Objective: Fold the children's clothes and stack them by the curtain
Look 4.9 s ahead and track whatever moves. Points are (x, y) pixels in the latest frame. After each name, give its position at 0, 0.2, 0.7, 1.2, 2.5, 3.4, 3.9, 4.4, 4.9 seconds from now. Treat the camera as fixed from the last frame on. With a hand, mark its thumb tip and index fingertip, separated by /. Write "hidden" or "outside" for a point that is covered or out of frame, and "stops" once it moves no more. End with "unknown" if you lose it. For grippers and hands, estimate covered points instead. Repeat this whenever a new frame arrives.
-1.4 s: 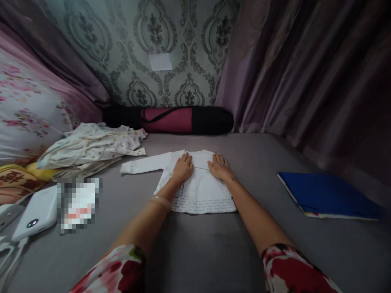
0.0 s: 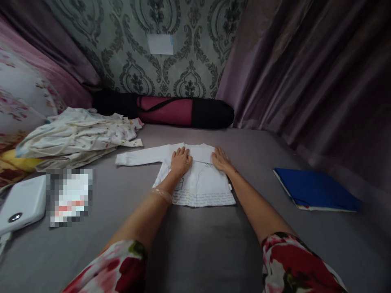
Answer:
left hand: (189, 157)/(190, 151) (189, 157)/(189, 150) (189, 157)/(189, 151) (190, 156)/(187, 149) (126, 152)/(120, 150) (154, 132)/(150, 131) (185, 141)/(183, 140) (169, 151)/(170, 144) (170, 160)/(172, 148)
right hand: (213, 153)/(215, 148) (214, 155)/(217, 149) (205, 156)/(207, 148) (199, 154)/(201, 147) (164, 154)/(169, 149) (165, 156)/(170, 144) (200, 147)/(194, 150) (196, 152)/(194, 149) (205, 155)/(203, 144)

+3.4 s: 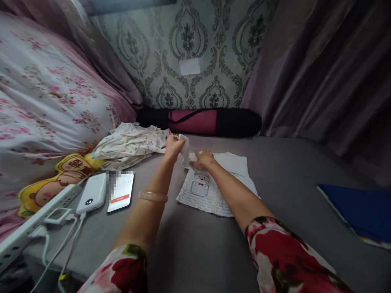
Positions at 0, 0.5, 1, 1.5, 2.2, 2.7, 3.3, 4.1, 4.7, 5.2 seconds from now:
left hand: (184, 141)/(180, 140) (210, 149)/(209, 148) (195, 159)/(196, 151) (196, 167)/(197, 156) (211, 158)/(212, 156) (207, 160)/(200, 154) (204, 161)/(198, 154) (213, 164)/(213, 157) (214, 163)/(213, 157) (210, 161)/(206, 155)
right hand: (191, 163)/(196, 151) (225, 155)/(219, 158) (221, 161)/(219, 158) (230, 164)/(228, 153) (212, 168)/(212, 158) (218, 163)/(219, 157) (226, 163)/(232, 158) (216, 163)/(214, 156) (220, 163)/(218, 156) (224, 162)/(227, 155)

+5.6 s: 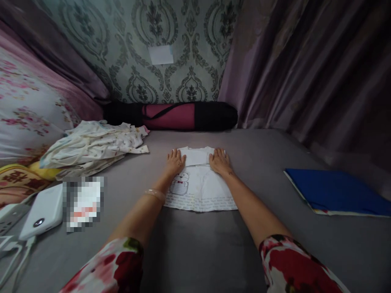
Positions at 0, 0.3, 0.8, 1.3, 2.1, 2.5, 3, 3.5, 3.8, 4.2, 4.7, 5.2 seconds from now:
white baby shirt with bear print: (199, 180) (199, 180) (199, 180) (199, 180) (199, 180) (199, 180) (199, 180) (198, 181) (198, 180) (198, 174) (199, 162) (199, 160)
left hand: (185, 157)/(179, 151) (183, 157)/(179, 151) (171, 177)/(166, 168) (197, 184)/(195, 173) (186, 198)/(186, 184) (175, 190)/(172, 177) (165, 190)/(164, 180) (159, 206)/(170, 188) (162, 195)/(169, 191) (168, 177)/(170, 176) (175, 152)/(177, 152) (174, 153)/(173, 148)
right hand: (212, 155)/(216, 150) (213, 157)/(216, 150) (226, 183)/(226, 170) (200, 184)/(199, 171) (191, 208)/(188, 191) (215, 189)/(216, 176) (233, 189)/(231, 177) (244, 209)/(230, 191) (241, 203)/(227, 199) (231, 181)/(226, 179) (223, 153)/(220, 150) (226, 154)/(227, 148)

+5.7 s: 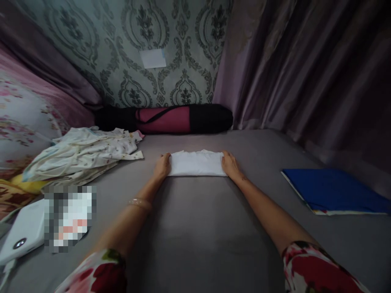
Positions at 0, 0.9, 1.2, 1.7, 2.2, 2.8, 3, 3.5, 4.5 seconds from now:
left hand: (168, 158)/(171, 156) (190, 161)/(192, 156) (193, 163)/(193, 157) (192, 161)/(190, 154) (182, 162)/(180, 155) (176, 163)/(171, 155) (177, 164)/(171, 155) (176, 163)/(171, 156) (190, 160)/(186, 153)
right hand: (224, 158)/(222, 152) (204, 161)/(200, 154) (195, 166)/(193, 157) (196, 161)/(196, 154) (200, 161)/(205, 154) (214, 163)/(217, 154) (214, 162)/(217, 154) (214, 161)/(217, 154) (205, 158)/(208, 151)

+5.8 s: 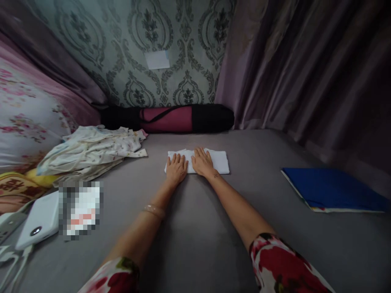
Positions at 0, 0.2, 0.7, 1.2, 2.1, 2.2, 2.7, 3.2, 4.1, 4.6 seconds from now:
left hand: (188, 162)/(185, 156) (186, 162)/(183, 157) (185, 161)/(184, 155) (191, 156)/(190, 150) (191, 157)/(189, 152) (189, 155)/(186, 148) (185, 156)/(181, 151) (182, 155)/(175, 151) (172, 154)/(170, 151) (162, 154)/(160, 151)
right hand: (193, 158)/(196, 150) (192, 160)/(194, 153) (186, 160)/(186, 153) (193, 157)/(193, 151) (194, 158)/(193, 152) (196, 156)/(197, 149) (201, 156)/(203, 150) (207, 154)/(210, 149) (202, 157)/(204, 151) (189, 159)/(191, 153)

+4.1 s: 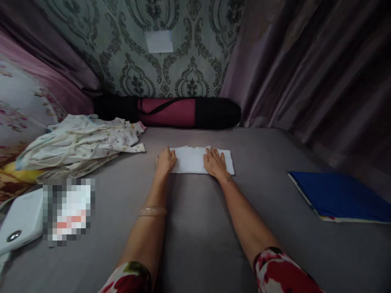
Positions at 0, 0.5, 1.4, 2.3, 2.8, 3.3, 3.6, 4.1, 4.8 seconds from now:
left hand: (173, 151)/(169, 148) (162, 151)/(159, 147) (161, 151)/(160, 147) (182, 152)/(181, 146) (188, 156)/(184, 150) (183, 149)/(184, 147) (178, 153)/(181, 150) unknown
right hand: (205, 155)/(207, 149) (191, 158)/(193, 150) (171, 156)/(175, 148) (207, 154)/(210, 148) (211, 153)/(212, 148) (225, 154)/(216, 149) (224, 154)/(217, 149) (221, 153)/(217, 150) (229, 151)/(227, 149)

